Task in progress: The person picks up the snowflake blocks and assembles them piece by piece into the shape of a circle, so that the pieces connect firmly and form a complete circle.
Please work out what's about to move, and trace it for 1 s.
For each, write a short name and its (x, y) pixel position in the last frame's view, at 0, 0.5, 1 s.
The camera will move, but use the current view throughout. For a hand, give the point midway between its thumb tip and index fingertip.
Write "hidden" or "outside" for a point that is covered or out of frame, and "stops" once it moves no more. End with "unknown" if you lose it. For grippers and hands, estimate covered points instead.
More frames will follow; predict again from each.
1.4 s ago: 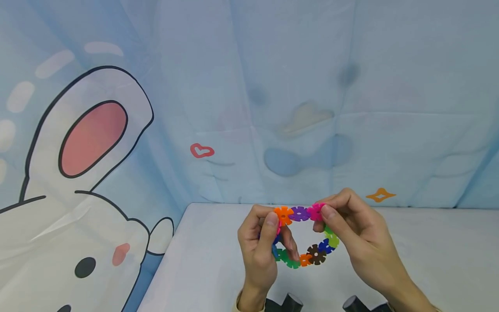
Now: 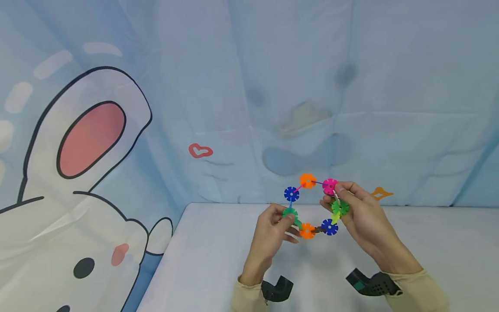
multicolored snowflake block ring: (314, 207) (317, 219) (328, 239)
left hand: (306, 212) (306, 218) (314, 231)
right hand: (344, 186) (350, 213) (367, 244)

